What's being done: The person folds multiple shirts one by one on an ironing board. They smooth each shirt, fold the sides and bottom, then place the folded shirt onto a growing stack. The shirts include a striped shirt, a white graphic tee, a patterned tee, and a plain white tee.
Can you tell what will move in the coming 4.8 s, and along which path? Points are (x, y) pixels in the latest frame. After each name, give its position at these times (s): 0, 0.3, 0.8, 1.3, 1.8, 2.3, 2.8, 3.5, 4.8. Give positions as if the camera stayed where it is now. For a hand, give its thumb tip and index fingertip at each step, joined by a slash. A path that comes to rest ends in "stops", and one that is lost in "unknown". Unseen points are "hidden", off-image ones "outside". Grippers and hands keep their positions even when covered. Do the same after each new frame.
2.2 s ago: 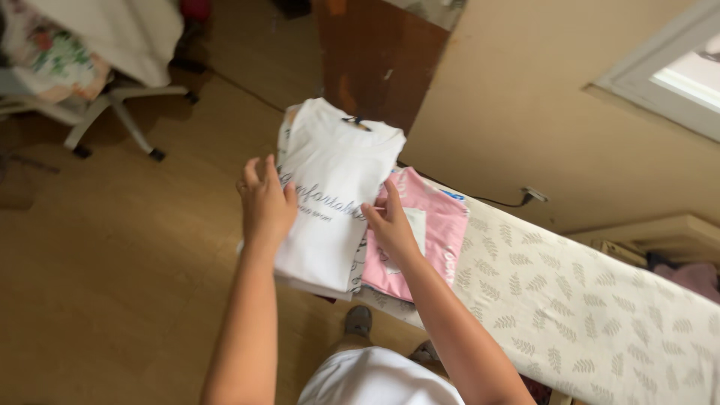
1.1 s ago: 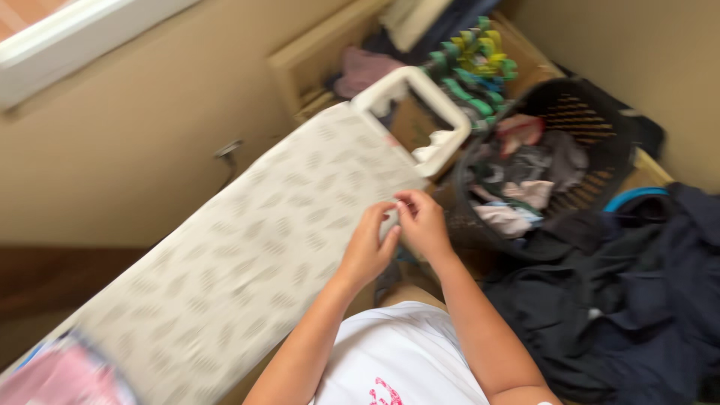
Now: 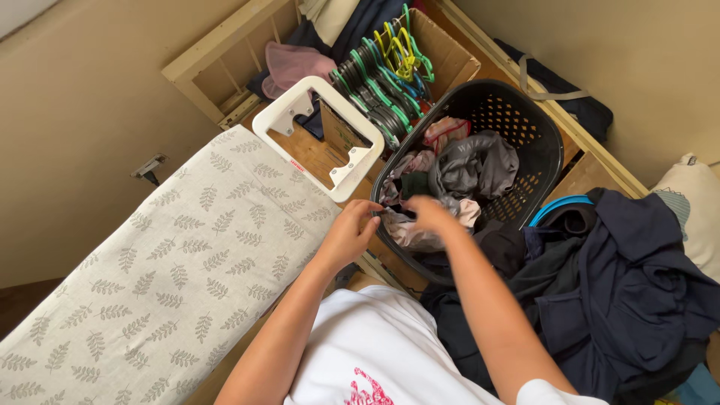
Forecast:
pale pink T-shirt with bear graphic: (414, 231) (417, 222) (334, 208) (39, 404) (100, 319) (103, 321) (72, 346) (111, 322) outside
left hand: (377, 219)/(379, 209) (380, 223)/(380, 209) (322, 220)/(310, 178) outside (172, 322)/(134, 299) (69, 329)/(79, 325) outside (67, 342)/(61, 341) outside
right hand: (413, 223)/(411, 207) (430, 221)/(427, 217) (399, 227)/(392, 173) (299, 212)/(286, 208) (219, 219)/(238, 190) (292, 265)/(282, 241) (254, 162)/(256, 157) (295, 177)/(275, 183) (173, 255)/(165, 232)

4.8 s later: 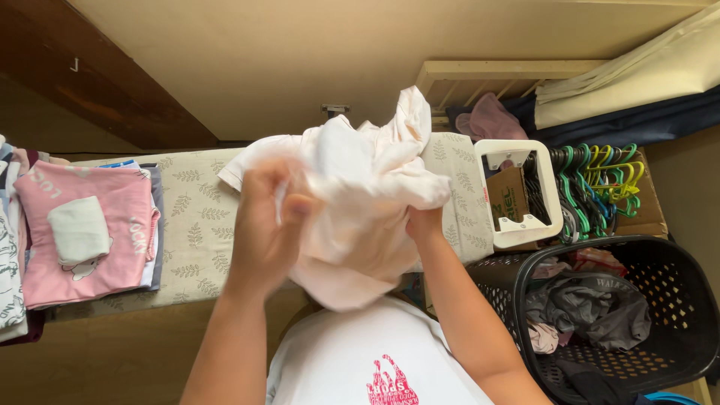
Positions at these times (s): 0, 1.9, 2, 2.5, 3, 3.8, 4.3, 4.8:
pale pink T-shirt with bear graphic: (354, 202) (346, 200) (345, 200) (297, 180) (354, 214) (350, 218) (348, 214) (357, 220)
left hand: (325, 218)/(316, 192) (389, 226)/(364, 199) (383, 191)/(371, 200) (94, 122)/(134, 124) (312, 205)/(300, 189) (338, 205)/(332, 212) (248, 165)/(272, 162) (372, 234)/(375, 223)
right hand: (389, 178)/(390, 160) (442, 166)/(431, 147) (433, 163)/(444, 131) (497, 200)/(498, 190) (400, 212)/(392, 187) (389, 256)/(384, 242) (468, 214)/(472, 189) (346, 223)/(334, 209)

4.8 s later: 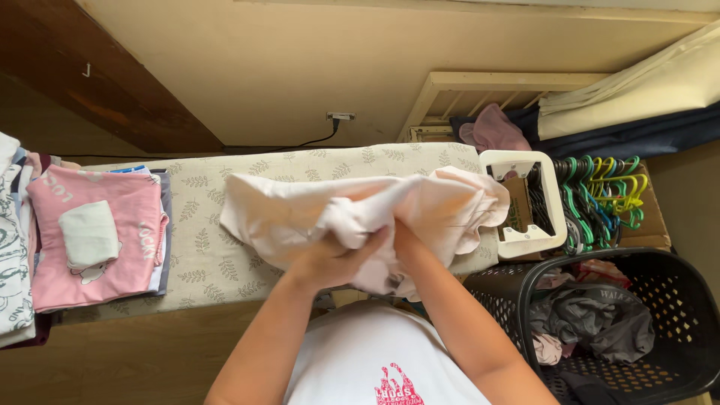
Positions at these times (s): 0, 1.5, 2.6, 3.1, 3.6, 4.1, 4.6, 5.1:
pale pink T-shirt with bear graphic: (366, 225) (380, 188) (362, 208) (355, 206) (338, 203) (349, 205) (328, 78) (351, 211)
left hand: (382, 240)/(384, 229) (188, 106)/(208, 122) (323, 222)/(318, 225) (257, 220)/(267, 217) (196, 246)/(201, 236) (183, 241)/(192, 231) outside/(15, 5) (194, 239)/(206, 235)
right hand: (354, 228)/(343, 214) (590, 122)/(576, 119) (466, 234)/(451, 220) (463, 226)/(455, 200) (426, 215)/(423, 218) (532, 213)/(526, 205) (674, 55)/(673, 59) (538, 213)/(532, 213)

